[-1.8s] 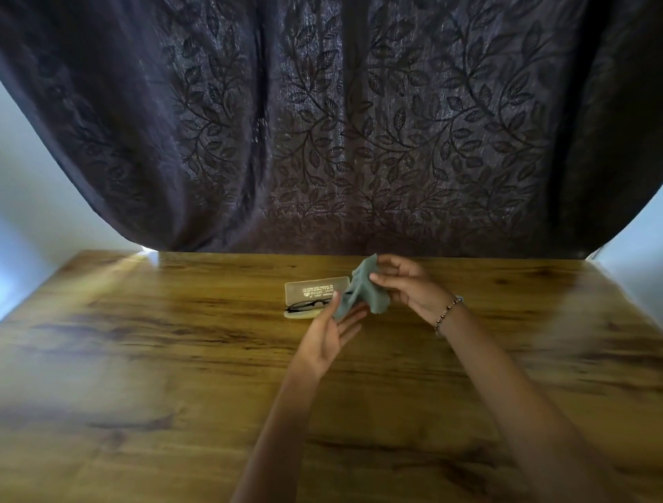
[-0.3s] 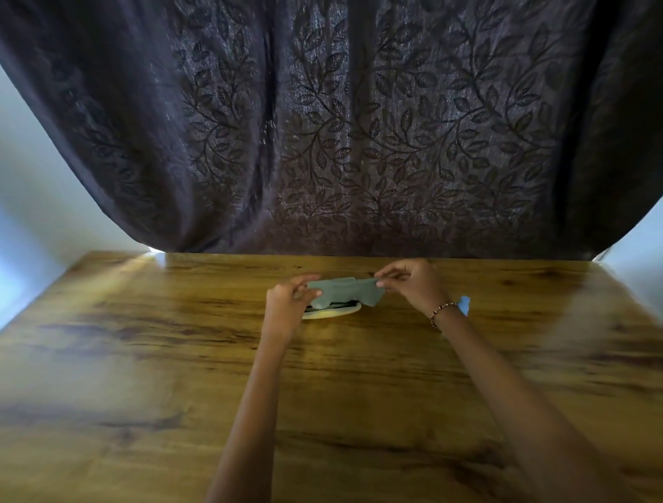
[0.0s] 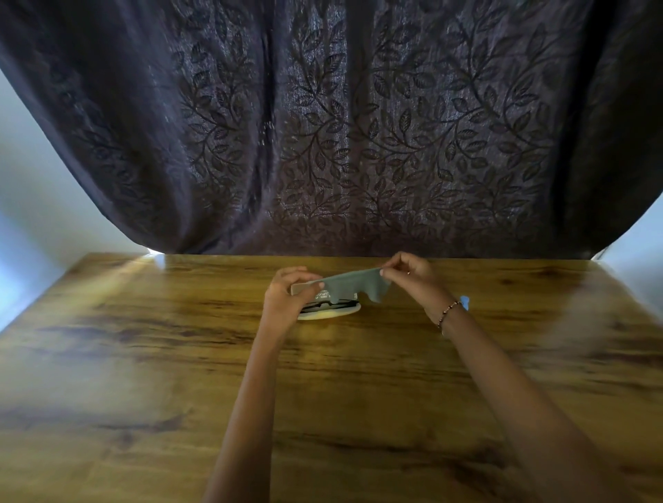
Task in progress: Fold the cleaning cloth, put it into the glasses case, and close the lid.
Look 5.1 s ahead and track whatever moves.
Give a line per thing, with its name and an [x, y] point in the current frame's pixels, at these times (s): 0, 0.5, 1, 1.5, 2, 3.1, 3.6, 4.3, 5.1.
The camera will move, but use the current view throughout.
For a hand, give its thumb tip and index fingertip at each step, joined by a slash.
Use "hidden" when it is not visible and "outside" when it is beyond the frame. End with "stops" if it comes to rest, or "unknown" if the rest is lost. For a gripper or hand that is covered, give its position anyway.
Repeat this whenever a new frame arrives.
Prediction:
grey-green cleaning cloth: [348, 284] [347, 291] [350, 294] [355, 285] [352, 295] [358, 286] [347, 289] [334, 310] [340, 313]
left hand: [321, 283]/[321, 278] [316, 282]/[317, 281] [333, 277]/[331, 269] [357, 291]/[341, 259] [337, 276]/[340, 282] [286, 288]/[291, 291] [293, 288]/[296, 287] [291, 290]/[295, 287] [291, 295]/[298, 291]
right hand: [380, 273]/[382, 272] [377, 273]/[374, 267] [356, 270]/[355, 265] [355, 269]/[354, 265] [360, 272]/[352, 270] [356, 281]/[356, 276] [344, 286]/[341, 281] [336, 309]/[330, 302] [339, 336]/[359, 271]

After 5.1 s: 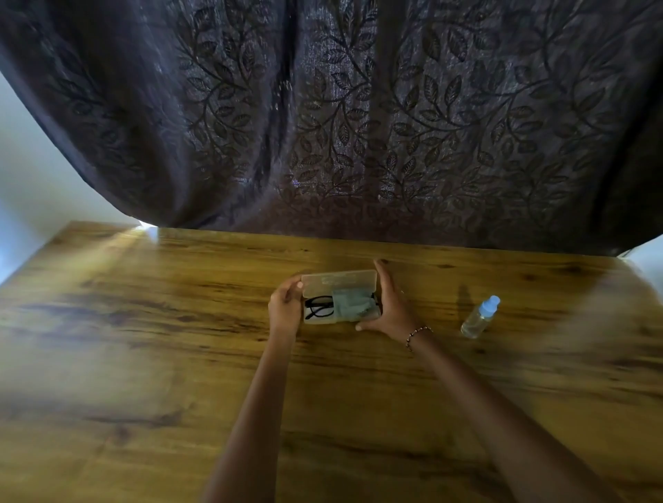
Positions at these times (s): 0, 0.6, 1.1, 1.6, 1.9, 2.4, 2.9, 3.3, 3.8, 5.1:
translucent glasses case with black glasses: [339, 297] [343, 298] [343, 299] [345, 298] [346, 297] [347, 292] [362, 283] [368, 283] [374, 282] [397, 308]
left hand: [301, 283]/[308, 278] [306, 287]/[316, 282] [304, 286]/[316, 283] [313, 288]/[317, 280] [315, 290]/[314, 279] [319, 298]/[312, 276] [340, 280]/[332, 285] [346, 281]/[331, 283] [353, 280]/[337, 282] [361, 298]/[353, 298]
right hand: [353, 330]/[376, 261] [354, 315]/[368, 281] [354, 312]/[368, 289] [353, 316]/[368, 273] [354, 310]/[371, 282] [369, 288]/[378, 282] [382, 282]/[383, 280] [387, 282]/[391, 280] [394, 280]/[398, 278] [451, 329]/[460, 344]

